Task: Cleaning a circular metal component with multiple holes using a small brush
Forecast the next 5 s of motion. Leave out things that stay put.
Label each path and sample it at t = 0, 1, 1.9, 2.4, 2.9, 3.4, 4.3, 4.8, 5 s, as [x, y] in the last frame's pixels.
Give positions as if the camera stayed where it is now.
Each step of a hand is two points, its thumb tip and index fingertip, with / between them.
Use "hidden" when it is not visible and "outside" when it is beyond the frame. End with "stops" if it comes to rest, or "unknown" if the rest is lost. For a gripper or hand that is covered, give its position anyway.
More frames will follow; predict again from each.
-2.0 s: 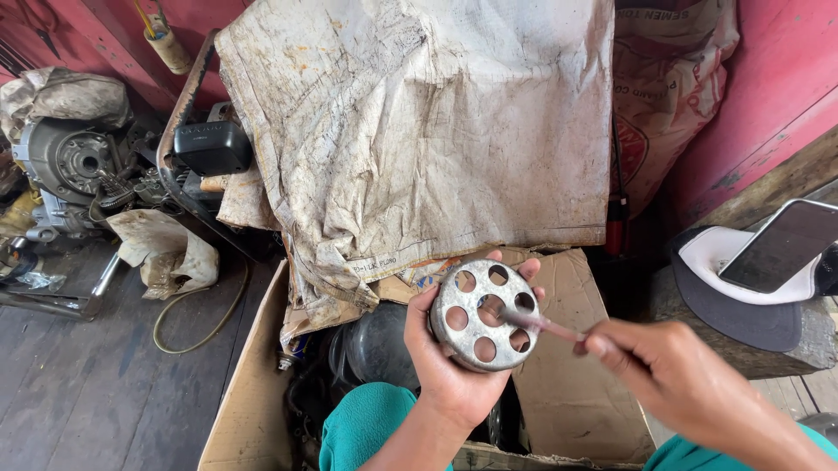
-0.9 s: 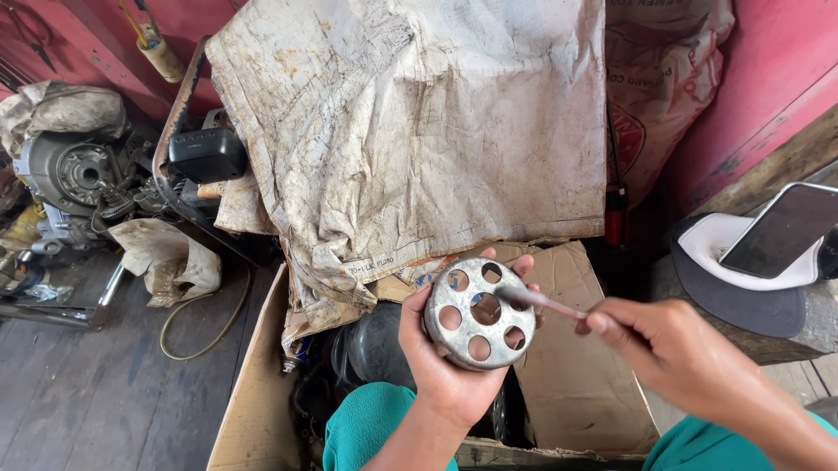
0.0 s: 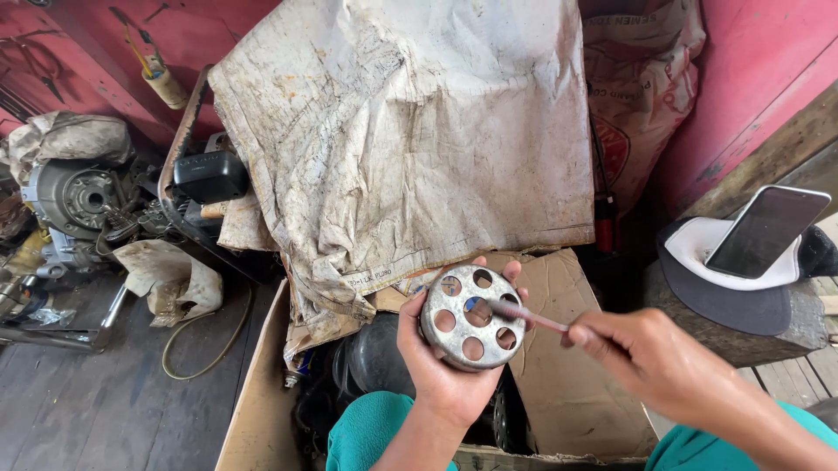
pink toothbrush: [545, 322] [543, 324] [549, 304] [532, 343] [533, 341] [548, 300] [542, 323] [532, 343] [548, 303]
right hand: [576, 338]/[576, 355] [577, 338]/[572, 356] [581, 317]/[572, 339] [565, 356]/[568, 375] [568, 352]/[572, 372] [582, 316]/[573, 338] [570, 338]/[563, 359] [565, 354]/[562, 374] [581, 320]/[572, 339]

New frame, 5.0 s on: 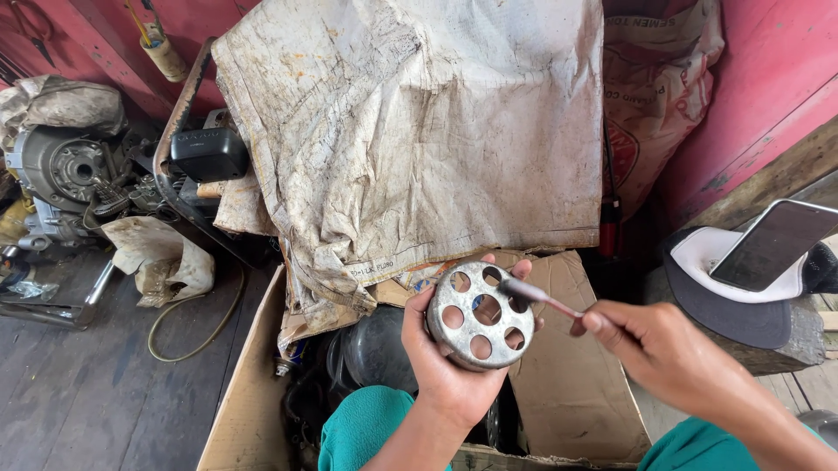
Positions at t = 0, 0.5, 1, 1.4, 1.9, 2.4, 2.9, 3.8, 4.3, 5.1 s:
pink toothbrush: [555, 304] [540, 338] [546, 331] [549, 325] [562, 302] [548, 330] [545, 336] [555, 310] [546, 325] [543, 338]
right hand: [589, 323]/[577, 342] [574, 353]/[569, 371] [579, 345]/[569, 363] [581, 340]/[577, 361] [594, 317]/[582, 335] [581, 346]/[578, 365] [577, 348]/[571, 368] [587, 324]/[577, 346] [580, 343]/[571, 361] [576, 351]/[579, 374]

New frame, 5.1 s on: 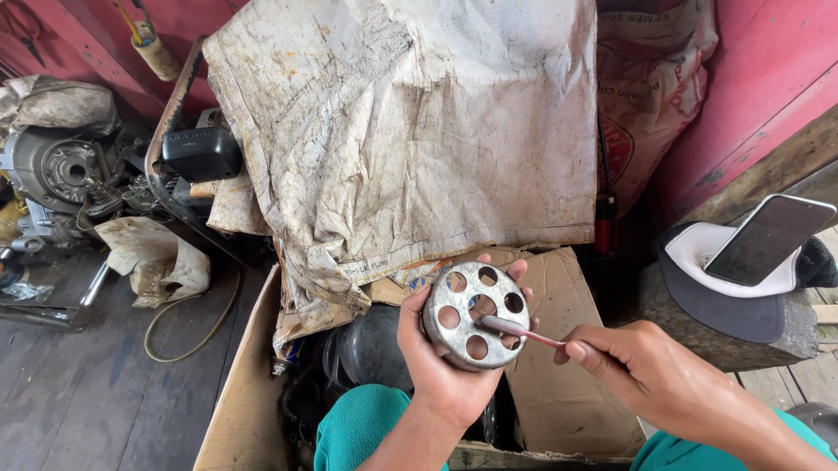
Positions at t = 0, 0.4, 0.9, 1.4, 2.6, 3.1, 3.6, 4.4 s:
pink toothbrush: [537, 338] [539, 336] [548, 311] [535, 337] [536, 333] [546, 308] [529, 345] [538, 337]
right hand: [569, 351]/[573, 373] [571, 349]/[577, 373] [579, 326]/[569, 347] [568, 349]/[569, 372] [568, 345]/[560, 367] [575, 326]/[567, 347] [562, 357]/[558, 381] [569, 348]/[559, 368]

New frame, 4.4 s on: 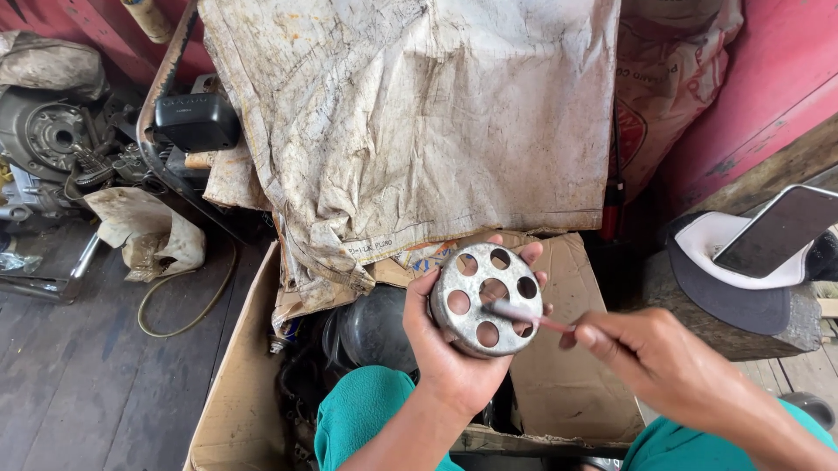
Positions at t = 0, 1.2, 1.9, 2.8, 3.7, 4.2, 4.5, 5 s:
pink toothbrush: [547, 323] [565, 284] [565, 283] [553, 322] [568, 290] [552, 312] [564, 291] [548, 324]
right hand: [580, 335]/[567, 356] [597, 301]/[585, 323] [596, 301]/[586, 322] [585, 336]/[582, 355] [598, 304]/[581, 324] [582, 329]/[569, 346] [596, 309]/[580, 325] [581, 336]/[567, 353]

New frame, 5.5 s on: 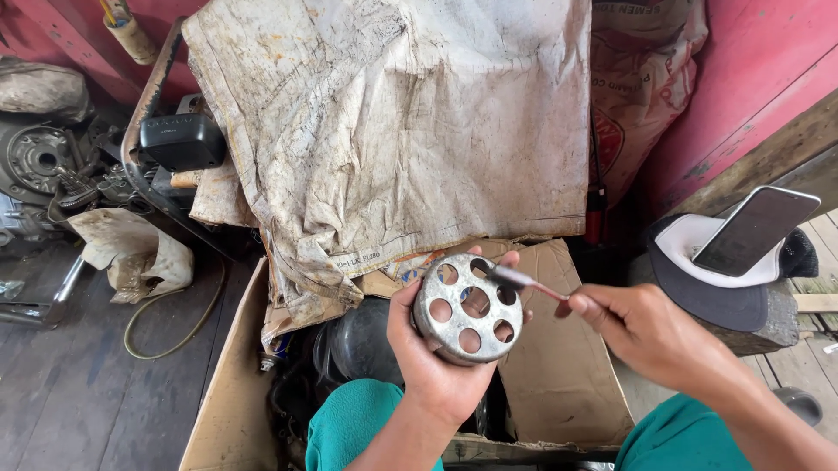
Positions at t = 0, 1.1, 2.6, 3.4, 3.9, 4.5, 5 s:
pink toothbrush: [546, 289] [545, 290] [535, 306] [527, 325] [548, 287] [538, 300] [538, 300]
right hand: [575, 303]/[562, 323] [575, 303]/[563, 323] [564, 324]/[573, 346] [558, 338]/[552, 356] [576, 301]/[565, 321] [567, 313]/[556, 333] [567, 317]/[556, 334]

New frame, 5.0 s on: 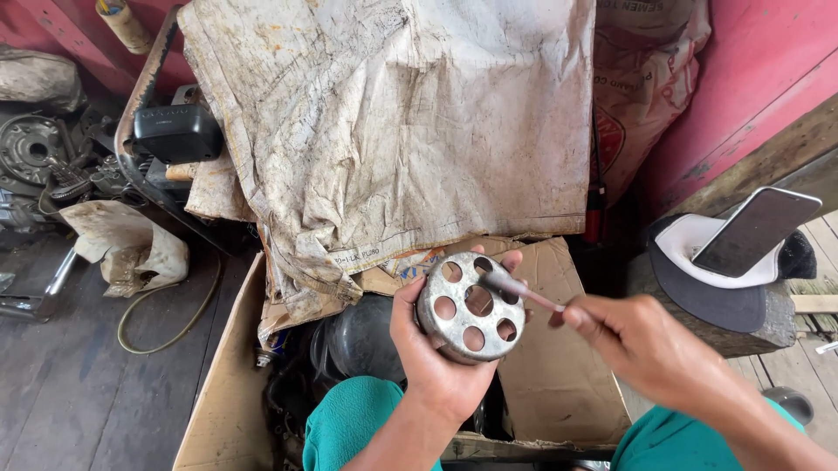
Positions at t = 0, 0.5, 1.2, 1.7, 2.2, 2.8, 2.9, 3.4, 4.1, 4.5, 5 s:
pink toothbrush: [540, 300] [533, 307] [534, 301] [538, 296] [532, 307] [529, 324] [537, 303] [535, 300] [535, 312] [528, 323] [539, 295]
right hand: [569, 317]/[556, 334] [565, 323]/[554, 342] [564, 317]/[585, 344] [567, 315]/[560, 333] [563, 324]/[575, 347] [563, 338]/[565, 360] [569, 319]/[581, 342] [569, 320]/[577, 343] [564, 327]/[575, 349] [560, 336]/[562, 358] [572, 309]/[564, 326]

